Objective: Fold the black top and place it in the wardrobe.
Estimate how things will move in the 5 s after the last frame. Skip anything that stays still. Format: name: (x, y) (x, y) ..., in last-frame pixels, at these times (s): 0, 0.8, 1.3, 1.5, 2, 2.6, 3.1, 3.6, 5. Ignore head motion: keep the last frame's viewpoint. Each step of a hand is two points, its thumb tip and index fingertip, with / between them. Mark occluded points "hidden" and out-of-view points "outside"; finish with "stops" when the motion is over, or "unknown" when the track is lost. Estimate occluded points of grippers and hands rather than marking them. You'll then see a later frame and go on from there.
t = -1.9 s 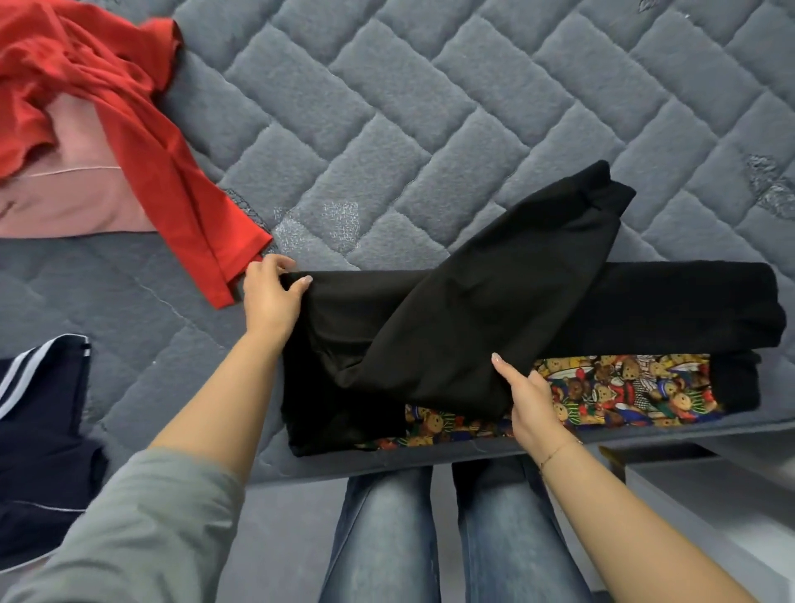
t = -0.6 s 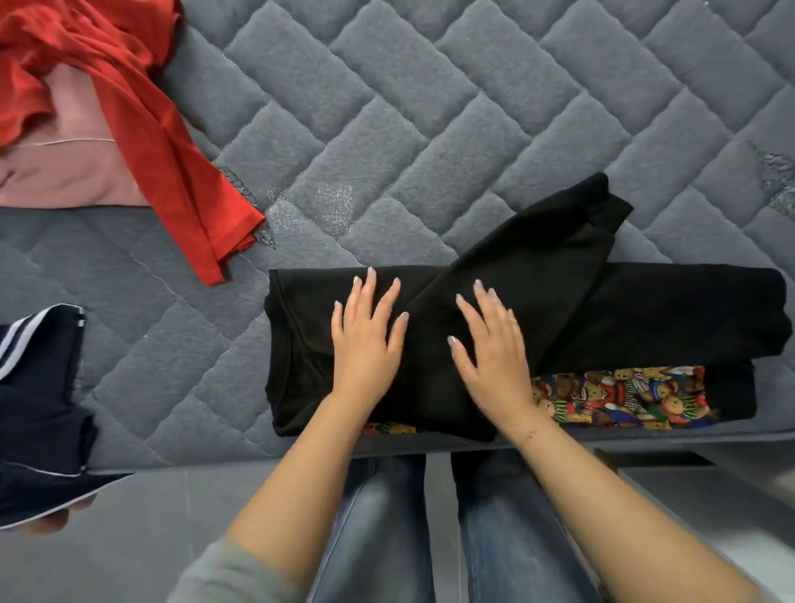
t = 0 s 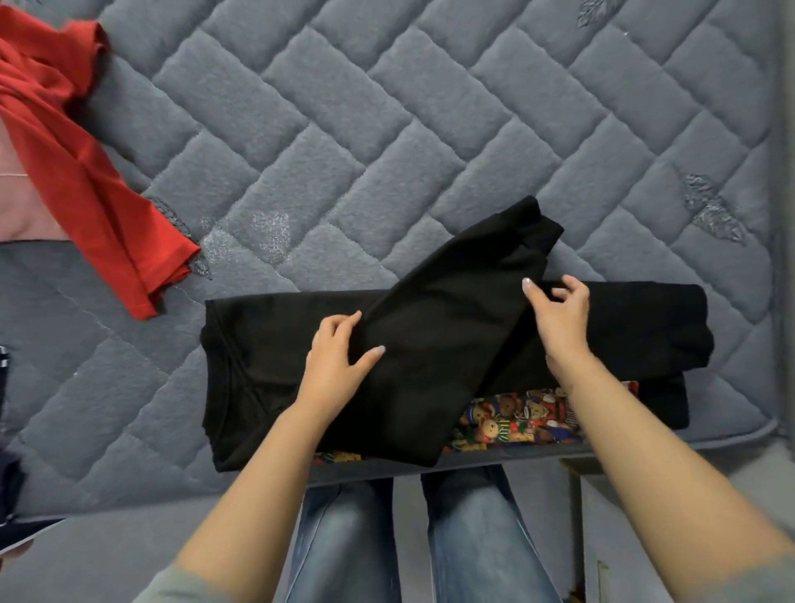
black sweatshirt with colorful print: (453, 361) (466, 366) (466, 365) (474, 357) (468, 360) (492, 365) (420, 368) (402, 370) (328, 365)
left hand: (380, 345)/(359, 314) (497, 328)/(505, 280) (464, 387)/(433, 341) (510, 390)/(499, 336) (545, 394)/(550, 319) (645, 329)/(635, 319) (515, 360)/(480, 340) (485, 341)/(482, 336) (225, 343)/(225, 328)
right hand: (525, 281)/(556, 276) (664, 353)/(663, 351) (669, 341)/(669, 340) (670, 346)/(724, 327) (625, 346)/(631, 310) (714, 312)/(650, 328) (543, 339)/(513, 341) (573, 372)/(579, 336) (333, 371)/(342, 320)

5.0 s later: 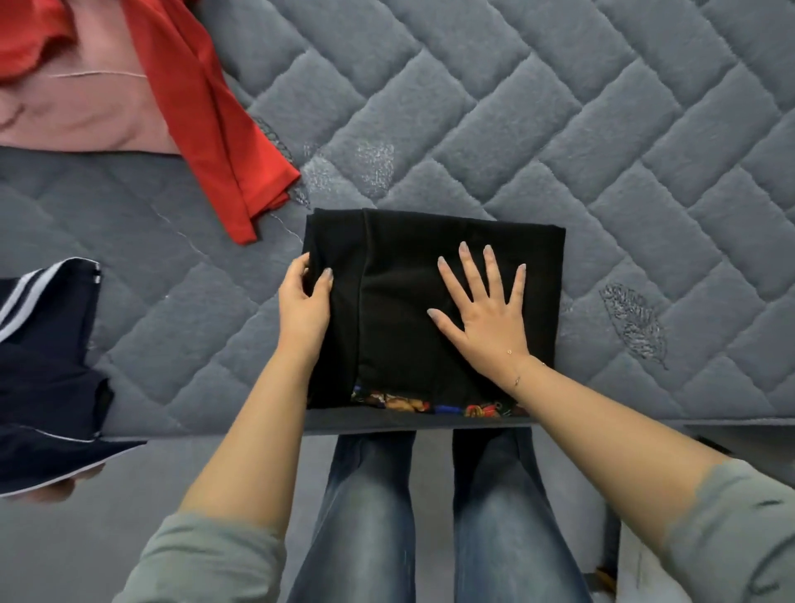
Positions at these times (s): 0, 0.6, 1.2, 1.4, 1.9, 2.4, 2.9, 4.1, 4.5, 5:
black sweatshirt with colorful print: (429, 305) (420, 312) (460, 261) (564, 231) (567, 215) (559, 227) (566, 222) hidden hidden hidden
left hand: (326, 273)/(323, 260) (335, 347)/(318, 341) (353, 252)/(367, 228) (385, 196)/(389, 137) (494, 300)/(481, 297) (483, 322)/(482, 332) (540, 191)/(511, 208) unknown
right hand: (434, 311)/(445, 260) (423, 358)/(413, 311) (467, 288)/(470, 252) (704, 157)/(689, 139) (679, 236)/(664, 238) (644, 319)/(638, 326) (641, 206)/(623, 210) unknown

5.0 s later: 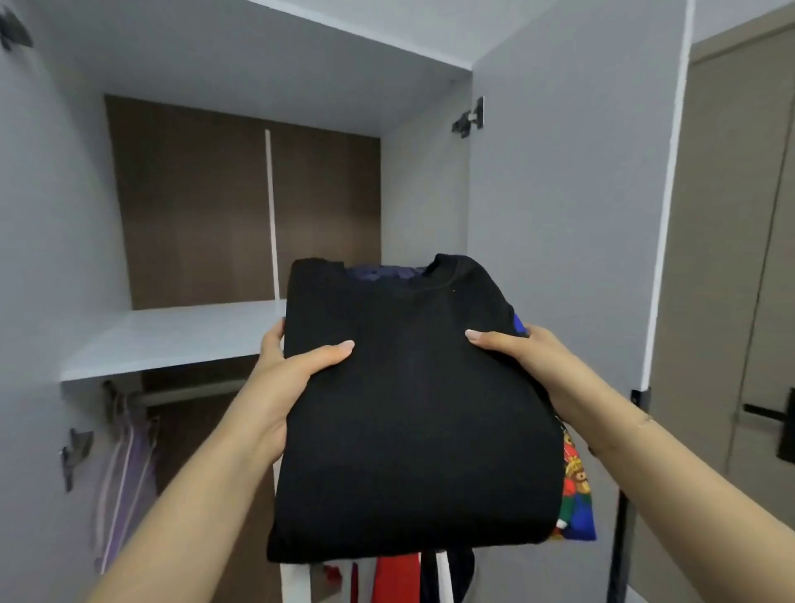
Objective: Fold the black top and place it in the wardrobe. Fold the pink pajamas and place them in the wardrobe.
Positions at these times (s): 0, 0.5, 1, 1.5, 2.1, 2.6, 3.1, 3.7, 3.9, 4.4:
black sweatshirt with colorful print: (420, 416) (401, 250) (395, 272) (391, 278) (406, 267) (406, 267) hidden hidden hidden hidden
left hand: (355, 347)/(308, 312) (359, 211)/(328, 200) (370, 250)/(369, 258) (371, 263)/(351, 266) (368, 298)/(368, 284) (522, 448)/(536, 427) outside unknown
right hand: (467, 336)/(470, 337) (413, 204)/(432, 210) (409, 254)/(416, 254) (381, 258)/(383, 257) (418, 289)/(408, 278) (613, 485)/(595, 461) unknown

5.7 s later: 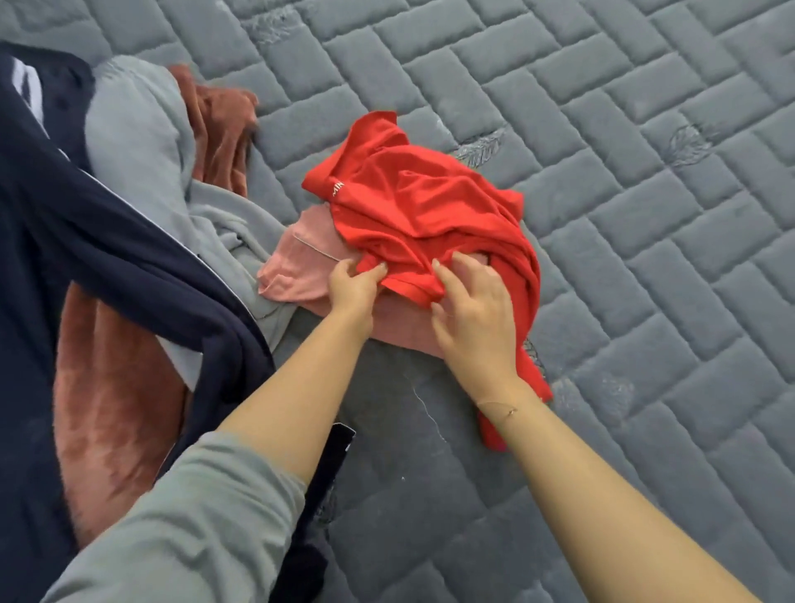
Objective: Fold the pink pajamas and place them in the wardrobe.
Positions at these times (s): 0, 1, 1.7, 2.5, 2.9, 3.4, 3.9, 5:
pink pajama top: (329, 267) (428, 268) (503, 401) (649, 516) (680, 594) hidden hidden hidden
red long-sleeved top: (435, 218) (429, 178) stops
left hand: (388, 270)/(370, 258) (479, 341)/(502, 337) (469, 382)/(444, 369) (537, 483)/(525, 494) (577, 487)/(562, 470) unknown
right hand: (439, 309)/(439, 263) (603, 293)/(585, 280) (623, 450)/(622, 446) (584, 472)/(588, 418) (653, 490)/(672, 470) unknown

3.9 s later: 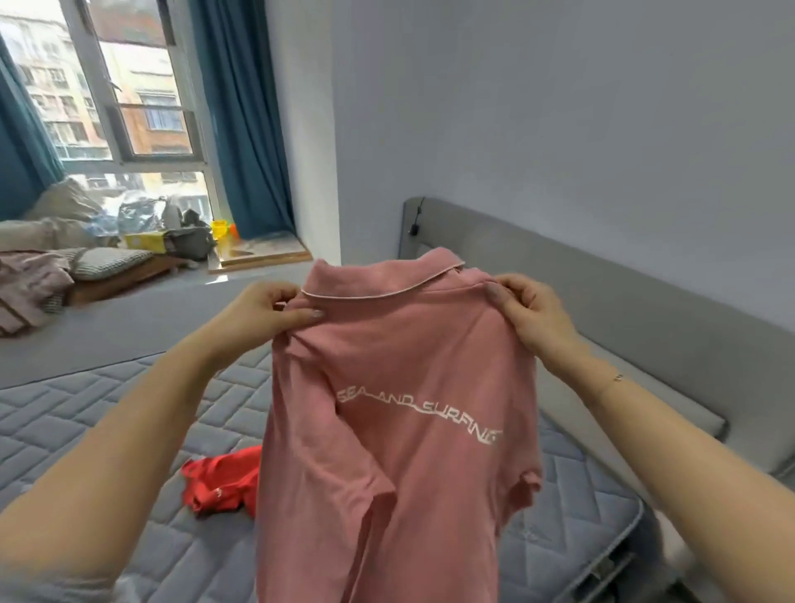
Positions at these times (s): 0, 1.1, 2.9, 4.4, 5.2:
pink pajama top: (397, 429) (581, 412) (404, 468) (442, 492) (442, 477)
left hand: (322, 318)/(319, 314) (583, 338)/(578, 352) (352, 477)/(361, 472) (376, 512)/(382, 512) (407, 481)/(410, 484)
right hand: (485, 283)/(477, 289) (683, 278)/(681, 293) (475, 430)/(473, 426) (520, 451)/(517, 453) (494, 532)/(488, 536)

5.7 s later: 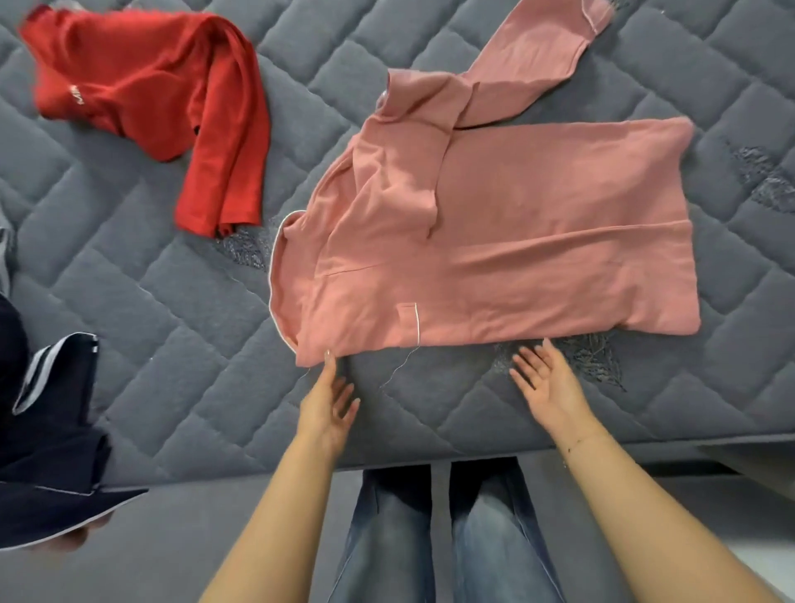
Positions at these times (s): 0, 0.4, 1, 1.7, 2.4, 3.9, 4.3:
pink pajama top: (484, 236) (464, 249) (479, 269) (495, 301) (544, 304) (484, 304) (480, 295)
left hand: (337, 353)/(345, 366) (298, 343)/(276, 336) (306, 365)/(311, 363) (545, 368)/(536, 352) (578, 393)/(550, 383) (379, 229)/(367, 225) (389, 175)/(379, 183)
right hand: (540, 340)/(528, 343) (571, 323)/(580, 322) (676, 331)/(667, 327) (695, 352)/(698, 338) (765, 391)/(739, 374) (482, 262)/(471, 245) (504, 282)/(490, 266)

